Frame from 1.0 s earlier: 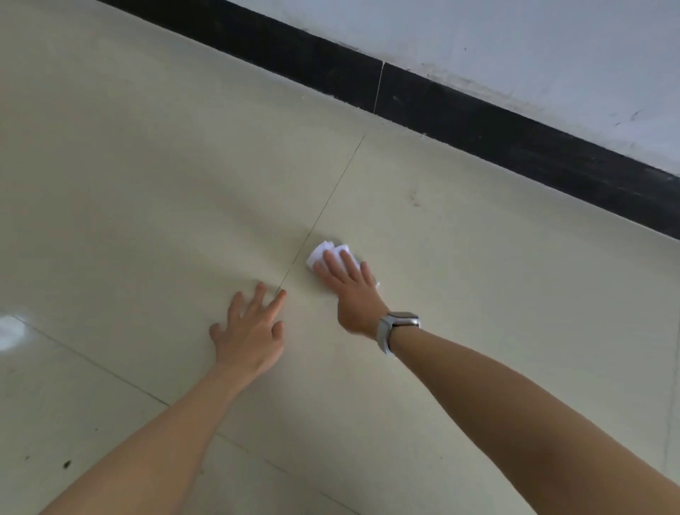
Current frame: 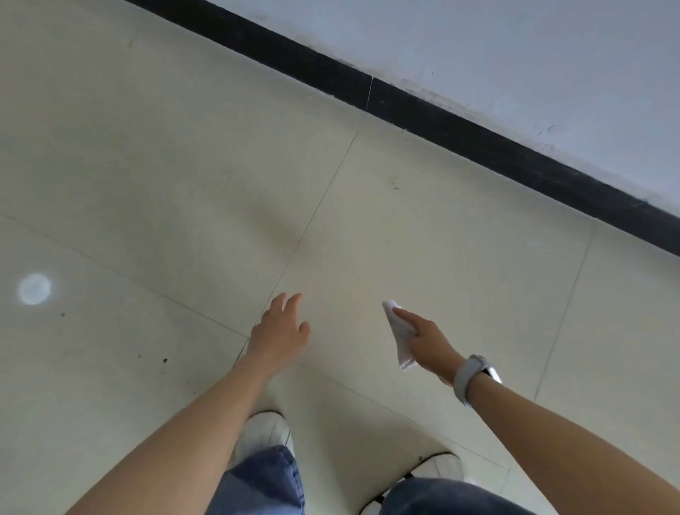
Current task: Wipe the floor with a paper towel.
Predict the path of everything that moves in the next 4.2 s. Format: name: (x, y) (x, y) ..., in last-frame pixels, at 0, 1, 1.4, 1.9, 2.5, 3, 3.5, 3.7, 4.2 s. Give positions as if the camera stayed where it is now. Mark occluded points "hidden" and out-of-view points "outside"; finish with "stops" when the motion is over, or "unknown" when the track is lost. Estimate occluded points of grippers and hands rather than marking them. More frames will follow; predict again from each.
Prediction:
white paper towel: (401, 332) hidden hidden hidden hidden hidden hidden hidden outside

